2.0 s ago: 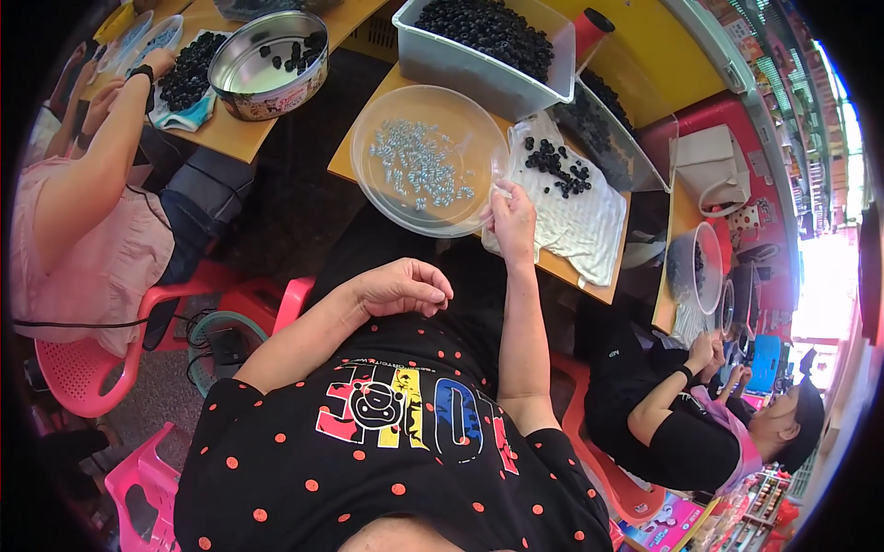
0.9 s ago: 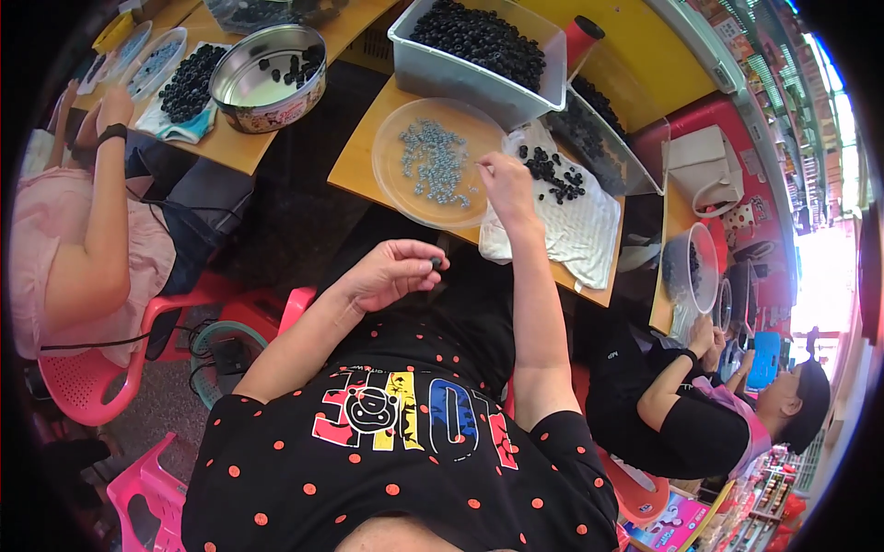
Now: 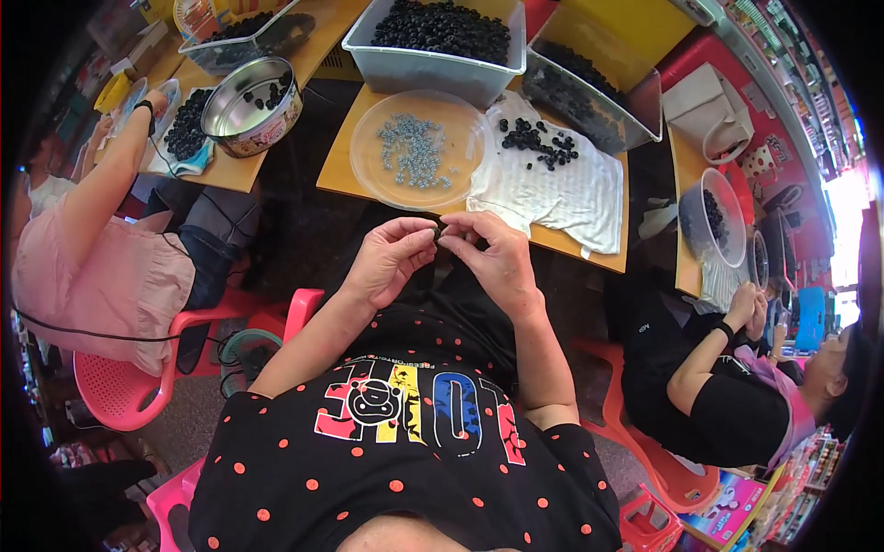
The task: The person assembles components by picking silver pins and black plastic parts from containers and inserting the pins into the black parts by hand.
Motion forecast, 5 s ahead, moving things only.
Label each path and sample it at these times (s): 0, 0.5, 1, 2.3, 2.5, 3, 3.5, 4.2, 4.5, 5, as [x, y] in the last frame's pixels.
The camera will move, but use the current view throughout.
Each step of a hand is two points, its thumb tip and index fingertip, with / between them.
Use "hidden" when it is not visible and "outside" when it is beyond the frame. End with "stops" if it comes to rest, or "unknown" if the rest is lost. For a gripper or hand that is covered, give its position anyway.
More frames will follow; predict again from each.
small black plastic part: [437, 233] [431, 262] [428, 253] [444, 257] [444, 259] [440, 256] [435, 257] stops
left hand: [424, 232]/[430, 224] [422, 254]/[432, 249] [418, 247]/[433, 243] [427, 255]/[437, 243] [432, 260]/[439, 242] [429, 254]/[440, 239] [424, 253]/[433, 231] [422, 245]/[427, 238] stops
right hand: [449, 241]/[450, 220] [436, 268]/[430, 237] [528, 167]/[530, 161] [459, 267]/[456, 251] [456, 267]/[454, 251] [449, 265]/[450, 259] [442, 266]/[440, 241] [443, 258]/[448, 246] [448, 253]/[450, 245] [437, 260]/[437, 239]

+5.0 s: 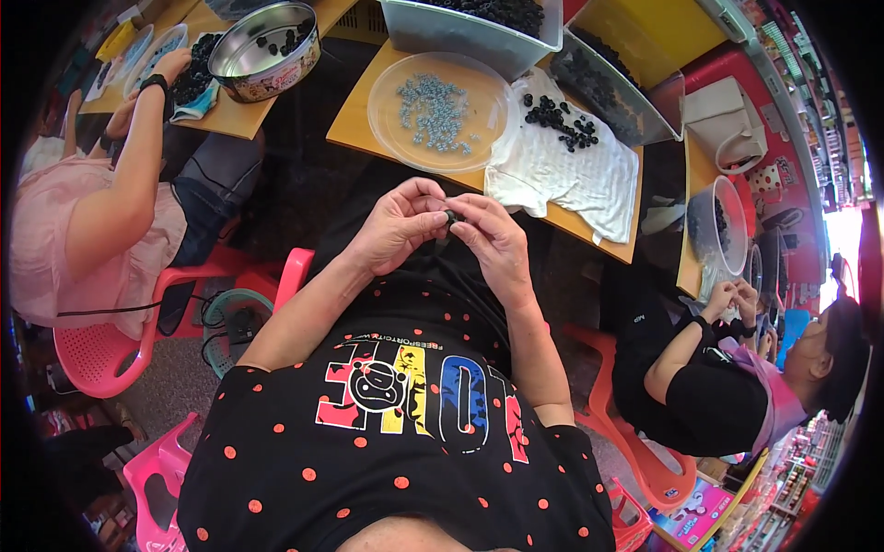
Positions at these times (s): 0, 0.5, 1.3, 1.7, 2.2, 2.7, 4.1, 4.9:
small black plastic part: hidden hidden hidden hidden [533, 128] [473, 181] [445, 200] [441, 199]
left hand: [441, 212]/[442, 196] [440, 220]/[438, 203] outside [480, 87]/[488, 86] [432, 174]/[441, 172] [456, 185]/[462, 167] [434, 200]/[441, 191] [431, 197]/[438, 189]
right hand: [454, 227]/[455, 204] [445, 233]/[445, 212] [523, 128]/[522, 128] [530, 131]/[532, 122] [537, 134]/[538, 123] [483, 183]/[478, 173] [493, 137]/[492, 135] [478, 121]/[477, 116]

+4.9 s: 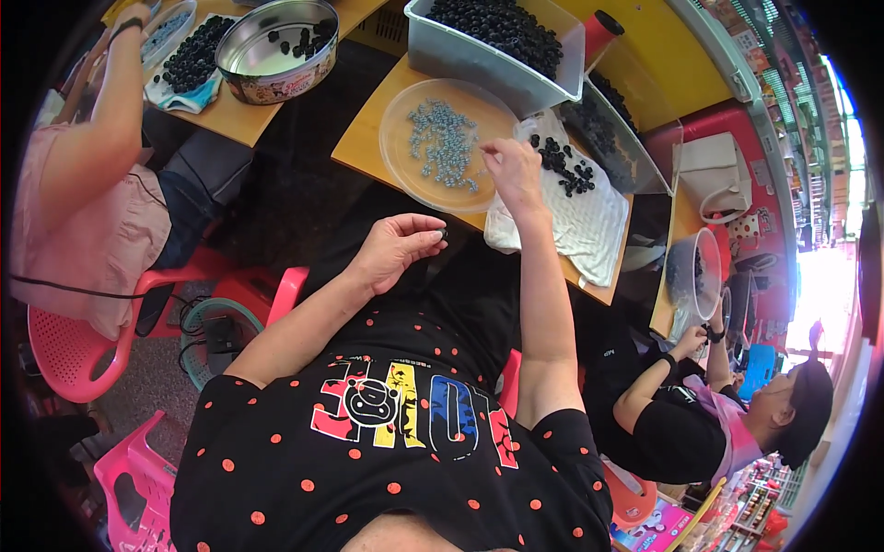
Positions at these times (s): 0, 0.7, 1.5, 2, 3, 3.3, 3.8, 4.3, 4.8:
small black plastic part: [443, 235] [451, 234] [449, 256] [446, 246] [463, 252] [461, 252] [440, 271] [455, 211] hidden
left hand: [434, 233]/[441, 224] [439, 233]/[447, 222] [439, 249]/[450, 243] [435, 239]/[443, 234] [448, 244]/[458, 237] [451, 246]/[458, 239] [440, 265]/[444, 243] [449, 207]/[459, 201] [510, 7]/outside
right hand: [485, 156]/[484, 150] [468, 246]/[470, 236] [538, 194]/[534, 187] [568, 195]/[571, 197] [472, 264]/[478, 254] [466, 265]/[474, 257] [445, 281]/[444, 262] [559, 189]/[562, 180] [559, 187]/[567, 180]

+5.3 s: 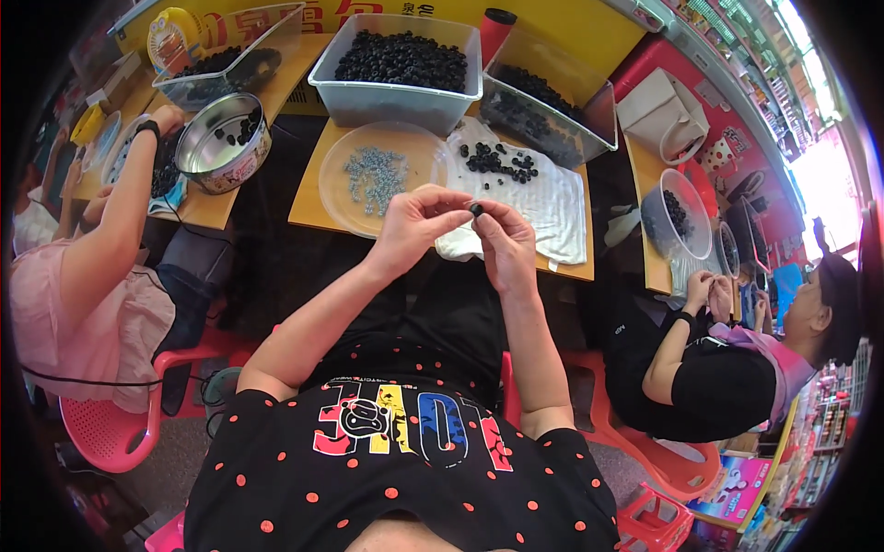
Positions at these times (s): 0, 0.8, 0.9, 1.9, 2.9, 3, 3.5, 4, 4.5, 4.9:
small black plastic part: [475, 210] [409, 292] [410, 292] [401, 282] [387, 260] [387, 260] [383, 265] [384, 267] [393, 266] [393, 269]
tiny black plastic cap: hidden hidden hidden hidden hidden hidden hidden [489, 182] [408, 262] hidden
left hand: [463, 215]/[467, 200] [402, 294]/[405, 286] [401, 295]/[405, 287] [394, 283]/[394, 276] [380, 265]/[387, 252] [381, 266]/[388, 252] [373, 264]/[383, 254] [374, 264]/[384, 256] [382, 264]/[388, 257] [382, 268]/[390, 260]
right hand: [482, 218]/[479, 203] [417, 167]/[414, 164] [417, 167]/[414, 163] [421, 171]/[414, 165] [398, 260]/[394, 247] [396, 263]/[393, 248] [481, 191]/[479, 185] [491, 186]/[493, 179] [413, 270]/[414, 257] [402, 277]/[403, 266]

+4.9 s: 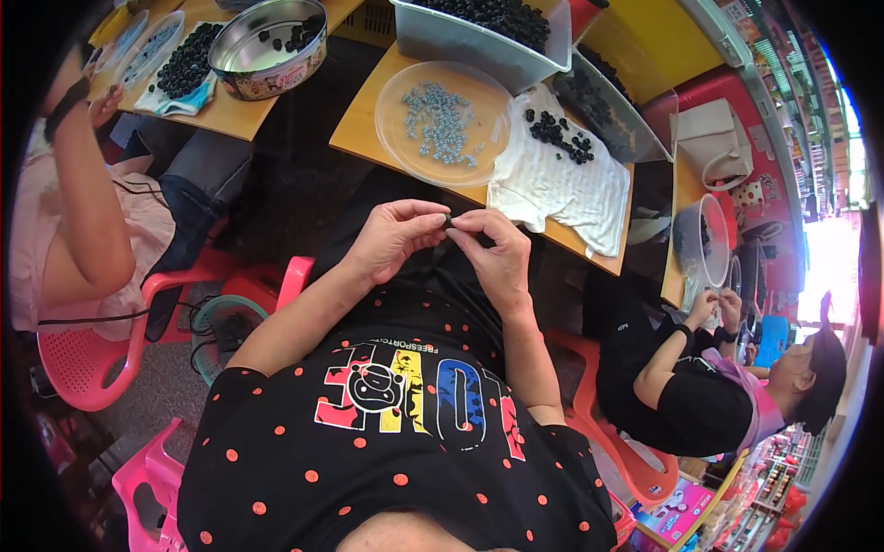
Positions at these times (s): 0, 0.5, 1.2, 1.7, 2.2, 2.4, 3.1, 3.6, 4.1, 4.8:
small black plastic part: [447, 221] [440, 245] [444, 245] hidden hidden hidden hidden hidden hidden hidden
small black plastic part: hidden hidden hidden hidden hidden [573, 160] [487, 195] [448, 218] [448, 217] [436, 193]
left hand: [435, 216]/[444, 210] [434, 231]/[441, 217] [439, 233]/[450, 219] outside [487, 159]/[494, 154] [484, 177]/[491, 173] [473, 189]/[480, 178] [437, 217]/[443, 209] [439, 216]/[446, 210] [423, 193]/[430, 185]
right hand: [457, 231]/[462, 220] [440, 257]/[435, 231] [466, 242]/[463, 208] [556, 181]/[556, 173] [571, 164]/[577, 158] [572, 166]/[577, 161] [495, 201]/[492, 187] [498, 134]/[500, 130] [472, 127]/[475, 123] [475, 178]/[474, 174]

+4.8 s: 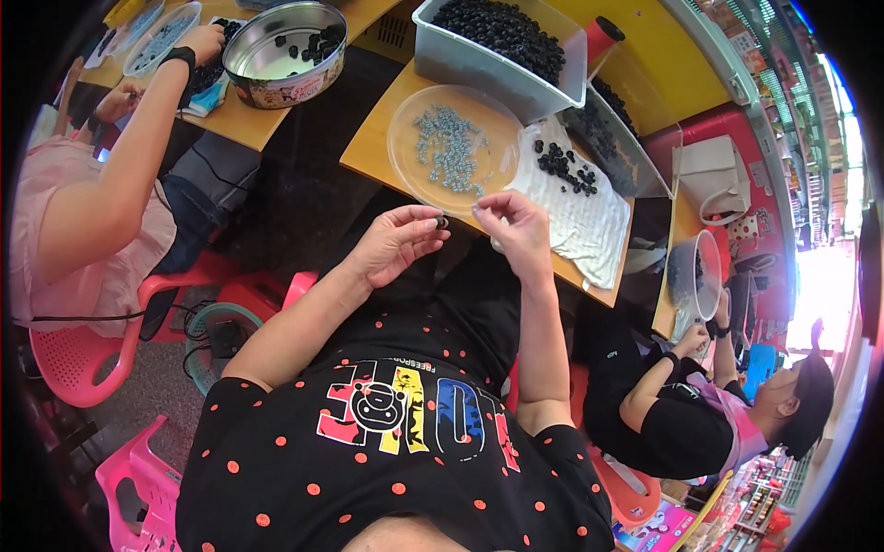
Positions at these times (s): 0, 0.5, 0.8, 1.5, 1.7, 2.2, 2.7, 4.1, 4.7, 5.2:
small black plastic part: [442, 222] [448, 238] [453, 247] [449, 261] [450, 258] [446, 237] [451, 243] [446, 255] hidden hidden
left hand: [430, 221]/[437, 213] [439, 238]/[446, 227] [446, 248]/[452, 237] [441, 253]/[451, 250] [442, 252]/[452, 249] [436, 234]/[444, 228] [438, 236]/[445, 231] [438, 251]/[436, 245] [513, 13]/[514, 16] [496, 164]/[503, 162]
right hand: [481, 210]/[481, 205] [460, 247]/[464, 239] [459, 255]/[466, 249] [531, 203]/[524, 196] [575, 189]/[576, 186] [527, 212]/[530, 208] [461, 253]/[467, 245] [448, 266]/[452, 241] [591, 210]/[592, 204] [590, 199]/[594, 193]

